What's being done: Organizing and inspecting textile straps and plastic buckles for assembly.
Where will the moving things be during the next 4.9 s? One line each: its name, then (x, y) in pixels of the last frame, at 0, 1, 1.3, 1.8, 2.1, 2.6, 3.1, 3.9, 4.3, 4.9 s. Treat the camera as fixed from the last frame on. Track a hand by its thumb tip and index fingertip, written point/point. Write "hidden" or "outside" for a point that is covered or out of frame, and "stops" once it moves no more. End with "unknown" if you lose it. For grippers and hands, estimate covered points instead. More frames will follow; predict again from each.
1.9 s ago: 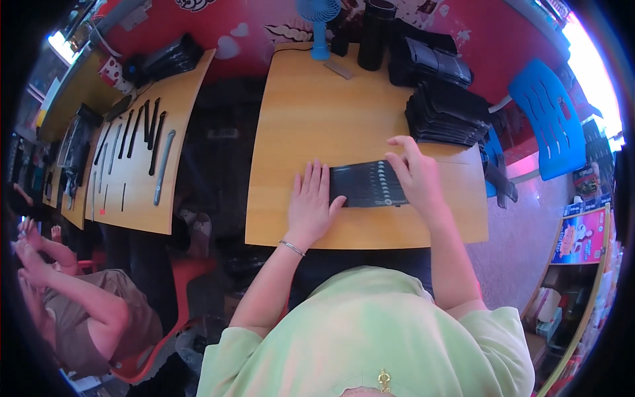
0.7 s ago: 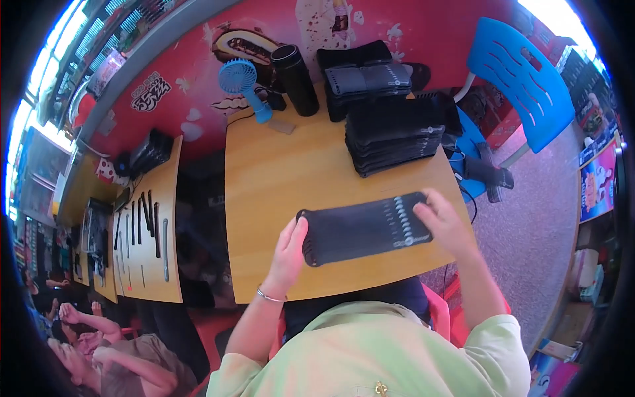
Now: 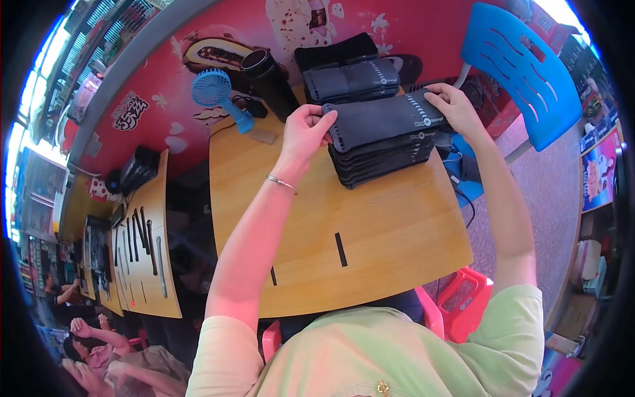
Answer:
left hand: (338, 110)/(332, 113) (339, 116)/(329, 116) (339, 118)/(329, 119) (340, 125)/(325, 124) (336, 119)/(324, 122) (313, 202)/(311, 201) (314, 214)/(312, 215) (337, 201)/(333, 197) (350, 201)/(348, 199) (328, 181)/(330, 174)
right hand: (430, 92)/(429, 87) (427, 98)/(428, 91) (424, 102)/(428, 96) (422, 110)/(430, 104) (425, 100)/(430, 99) (435, 176)/(435, 169) (409, 198)/(409, 183) (409, 201)/(407, 189) (412, 201)/(409, 187) (466, 146)/(465, 141)

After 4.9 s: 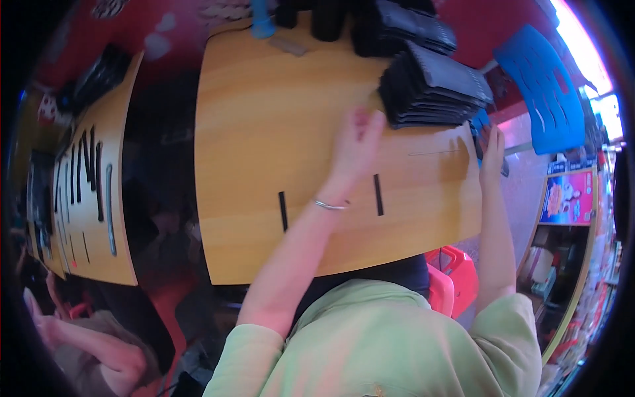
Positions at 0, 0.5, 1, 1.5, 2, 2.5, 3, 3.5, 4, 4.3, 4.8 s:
flat bundle of gray and black straps: (451, 73) (451, 73) (448, 74) (451, 78) (451, 65) outside hidden outside outside outside outside
thick stack of black strap bundles: (430, 92) (430, 92) (431, 99) (433, 100) (436, 89) (434, 39) outside (365, 4) (391, 31) (371, 19) outside
left hand: (381, 111)/(369, 107) (398, 43)/(364, 74) (406, 47)/(374, 75) (404, 57)/(381, 76) (388, 45)/(384, 72) outside/(369, 20) outside/(297, 20) (198, 29)/(278, 43) (205, 43)/(277, 37) (199, 38)/(276, 42) (182, 37)/(268, 49)
right hand: (497, 125)/(491, 120) (494, 75)/(465, 84) (476, 76)/(452, 93) (478, 77)/(451, 98) (482, 62)/(452, 79) outside/(450, 5) unknown

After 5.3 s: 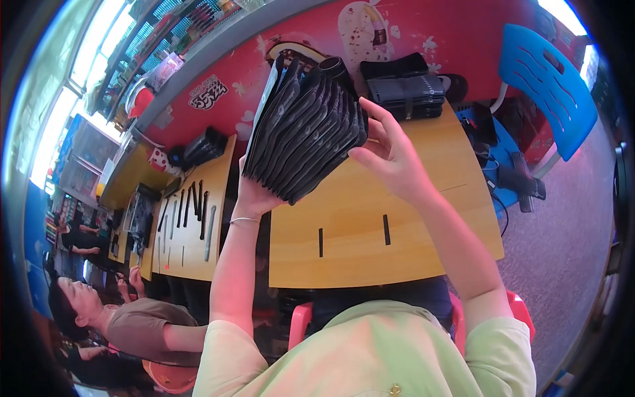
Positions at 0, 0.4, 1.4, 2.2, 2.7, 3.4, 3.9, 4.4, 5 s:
flat bundle of gray and black straps: (261, 112) (252, 112) (253, 114) (265, 119) (264, 120) (244, 117) stops
thick stack of black strap bundles: (306, 129) (300, 130) (300, 133) (307, 138) (304, 140) (294, 135) stops
right hand: (352, 151)/(364, 99) (350, 147)/(357, 95) (354, 153)/(358, 127) (370, 145)/(368, 125) (367, 147)/(367, 133) (354, 157)/(353, 139) (353, 159)/(353, 142) (347, 158)/(346, 142) (345, 158)/(340, 142)

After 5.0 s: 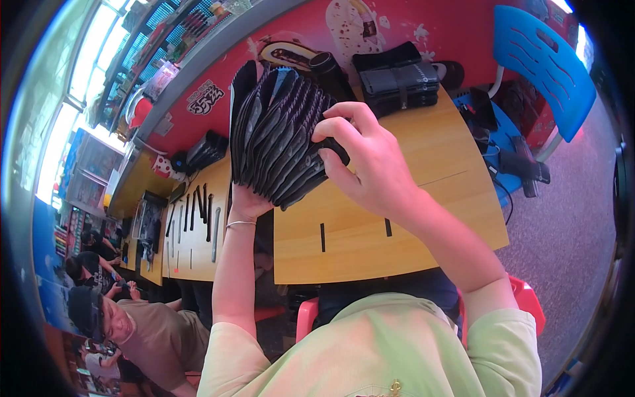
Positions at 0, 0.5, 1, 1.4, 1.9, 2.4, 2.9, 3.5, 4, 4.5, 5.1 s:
flat bundle of gray and black straps: (235, 119) (235, 121) (234, 125) (238, 126) (242, 125) (243, 124) (257, 123) (266, 125) (264, 126) (274, 124) (285, 126)
thick stack of black strap bundles: (283, 135) (286, 136) (284, 139) (288, 140) (290, 139) (292, 139) (297, 141) (303, 143) (302, 143) (306, 144) (308, 150)
right hand: (333, 151)/(325, 135) (335, 153)/(328, 133) (337, 159)/(333, 144) (333, 160)/(333, 147) (331, 162)/(339, 146) (338, 161)/(326, 145) (336, 156)/(348, 141) (351, 142)/(362, 121) (357, 153)/(341, 139) (356, 145)/(353, 134) (351, 133)/(363, 128)

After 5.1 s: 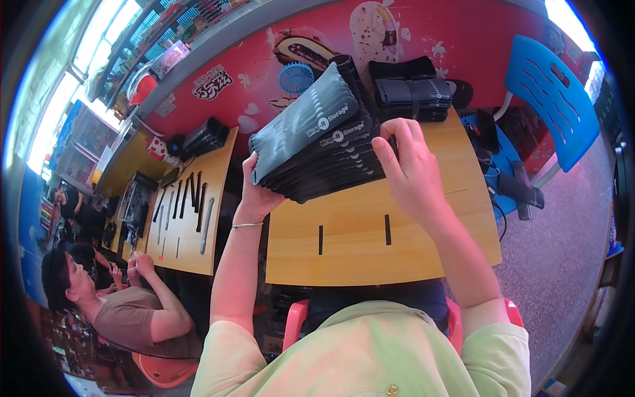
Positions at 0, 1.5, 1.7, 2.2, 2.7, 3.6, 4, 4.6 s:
flat bundle of gray and black straps: (306, 121) (400, 143) (405, 142) (391, 140) (387, 136) stops
thick stack of black strap bundles: (323, 149) (400, 160) (406, 156) (388, 162) stops
left hand: (256, 148)/(292, 141) (355, 138)/(366, 142) (367, 134)/(371, 138) (362, 131)/(360, 124) (239, 260)/(250, 259) (316, 319)/(319, 317) (306, 292)/(309, 290) (324, 253)/(318, 247)
right hand: (376, 138)/(385, 134) (458, 133)/(438, 135) (468, 128)/(451, 129) (393, 161)/(388, 125) (408, 141)/(396, 118) (372, 257)/(377, 261) (366, 260)/(371, 264) (372, 269)/(377, 270)

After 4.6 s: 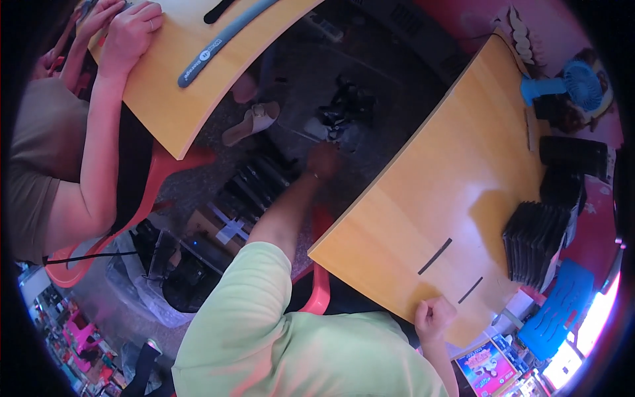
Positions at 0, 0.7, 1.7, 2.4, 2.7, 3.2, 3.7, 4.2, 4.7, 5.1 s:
looped gray strap with buckle: hidden (334, 139) (325, 121) (334, 91) (361, 113) (356, 110) (351, 113) (339, 111) (347, 119) (370, 120)
left hand: (341, 160)/(339, 145) (336, 155)/(332, 153) (321, 121)/(324, 117) (312, 103)/(307, 100) (335, 129)/(328, 119) (349, 135)/(343, 125) (328, 109)/(338, 119) (330, 116)/(335, 128) (311, 113)/(328, 112) (303, 120)/(305, 130)
right hand: (425, 298)/(429, 306) (426, 301)/(429, 310) (418, 304)/(423, 311) (429, 286)/(432, 287) (376, 168)/(385, 131) (360, 121)/(366, 98) (351, 119)/(356, 100) (338, 129)/(340, 110) (373, 96)/(374, 92) (398, 95)/(394, 83)

